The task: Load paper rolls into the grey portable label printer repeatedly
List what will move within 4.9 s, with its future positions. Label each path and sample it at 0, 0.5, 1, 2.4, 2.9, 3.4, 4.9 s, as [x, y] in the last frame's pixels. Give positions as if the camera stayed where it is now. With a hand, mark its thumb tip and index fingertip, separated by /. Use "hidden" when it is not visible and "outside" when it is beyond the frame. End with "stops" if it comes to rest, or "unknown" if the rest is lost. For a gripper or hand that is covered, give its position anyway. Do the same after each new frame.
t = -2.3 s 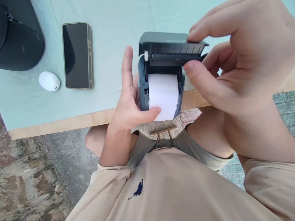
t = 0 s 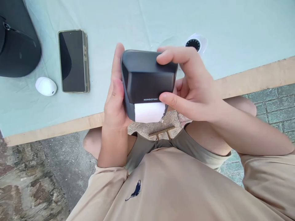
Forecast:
white paper roll with narrow core: [149, 111] [146, 107] [146, 76] hidden [227, 33] stops
thin white paper roll with wide black core: [194, 47] [194, 47] [194, 47] [194, 47] [194, 47] [211, 31] [149, 82]
left hand: [106, 81]/[120, 49] [114, 71]/[138, 70] [106, 73]/[138, 75] [103, 69]/[143, 66] [106, 69]/[143, 69] [104, 72]/[142, 69] [142, 98]/[139, 69]
right hand: [157, 97]/[148, 64] [156, 95]/[142, 57] [166, 43]/[161, 36] unknown

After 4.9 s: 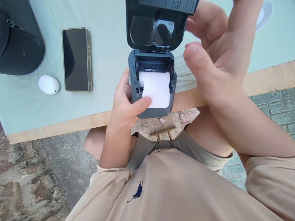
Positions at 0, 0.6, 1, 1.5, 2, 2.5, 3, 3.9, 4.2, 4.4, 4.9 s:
white paper roll with narrow core: [263, 15] [263, 15] [263, 15] [263, 15] [263, 15] [263, 15] [263, 15] [263, 15] [245, 25] [260, 15] hidden
thin white paper roll with wide black core: [154, 82] [156, 100] [155, 109] [154, 107] [154, 75] [153, 79] [248, 29] [199, 53] stops
left hand: [147, 98]/[144, 68] [142, 105]/[140, 69] [133, 89]/[145, 66] [115, 59]/[142, 53] [122, 72]/[145, 68] [118, 78]/[143, 72] [128, 78]/[147, 72] [125, 76]/[147, 71] [133, 77]/[150, 69] [127, 77]/[146, 70] [133, 82]/[146, 71]

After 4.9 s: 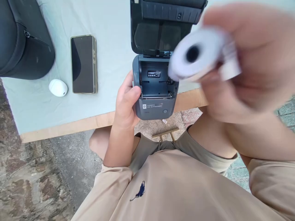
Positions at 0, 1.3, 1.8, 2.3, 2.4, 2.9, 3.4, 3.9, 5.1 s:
grey portable label printer: [155, 87] [155, 87] [159, 87] [162, 86] [160, 85] [160, 85] [160, 87] [154, 90] [145, 80]
white paper roll with narrow core: hidden [153, 88] [161, 91] [164, 98] [164, 99] [165, 104] [164, 108] [158, 113] [148, 106]
left hand: [135, 84]/[147, 74] [149, 98]/[146, 69] [154, 115]/[137, 60] [153, 121]/[145, 71] [151, 121]/[143, 71] [160, 118]/[147, 61] [148, 105]/[143, 62] [156, 99]/[147, 69] [88, 70]/[140, 70]

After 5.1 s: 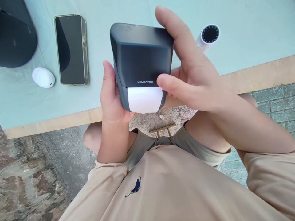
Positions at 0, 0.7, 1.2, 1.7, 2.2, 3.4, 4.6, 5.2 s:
grey portable label printer: [142, 69] [147, 69] [146, 71] [147, 75] [146, 73] [148, 75] [145, 74] [145, 72]
white paper roll with narrow core: [145, 99] [149, 65] [150, 68] [208, 37] outside [251, 13] stops
thin white paper roll with wide black core: [207, 37] [207, 37] [207, 37] [207, 37] [207, 37] [205, 26] [144, 66] [146, 68]
left hand: [72, 53]/[136, 57] [96, 66]/[139, 63] [121, 70]/[143, 72] [122, 77]/[139, 70] [124, 72]/[143, 59] [109, 64]/[148, 58] [122, 68]/[137, 58] [137, 81]/[132, 55]
right hand: [157, 74]/[139, 18] [186, 3]/[171, 6] [160, 69]/[145, 54] unknown

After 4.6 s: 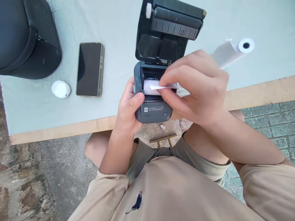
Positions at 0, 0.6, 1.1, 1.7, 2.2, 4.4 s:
grey portable label printer: [154, 91] [154, 90] [160, 88] [157, 92] [157, 92] [155, 89]
thin white paper roll with wide black core: [156, 87] [156, 88] [160, 93] [157, 113] [157, 113] [227, 57]
left hand: [137, 87]/[147, 78] [148, 97]/[144, 76] [153, 104]/[143, 70] [148, 91]/[149, 75] [128, 78]/[152, 75] [120, 77]/[151, 77]
right hand: [161, 85]/[159, 91] [159, 100]/[158, 90] [164, 85]/[160, 60] [161, 100]/[153, 63] [169, 101]/[157, 67] [234, 58]/[199, 61]

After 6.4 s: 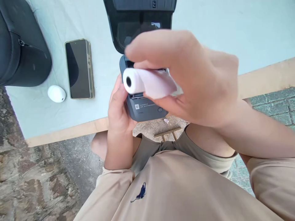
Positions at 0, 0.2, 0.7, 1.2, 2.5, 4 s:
white paper roll with narrow core: hidden [147, 77] [142, 90] [154, 93] [153, 114] [147, 89]
left hand: [112, 82]/[134, 70] [115, 84]/[134, 74] [130, 99]/[134, 74] [151, 118]/[134, 63] [105, 84]/[141, 78] [119, 90]/[138, 80]

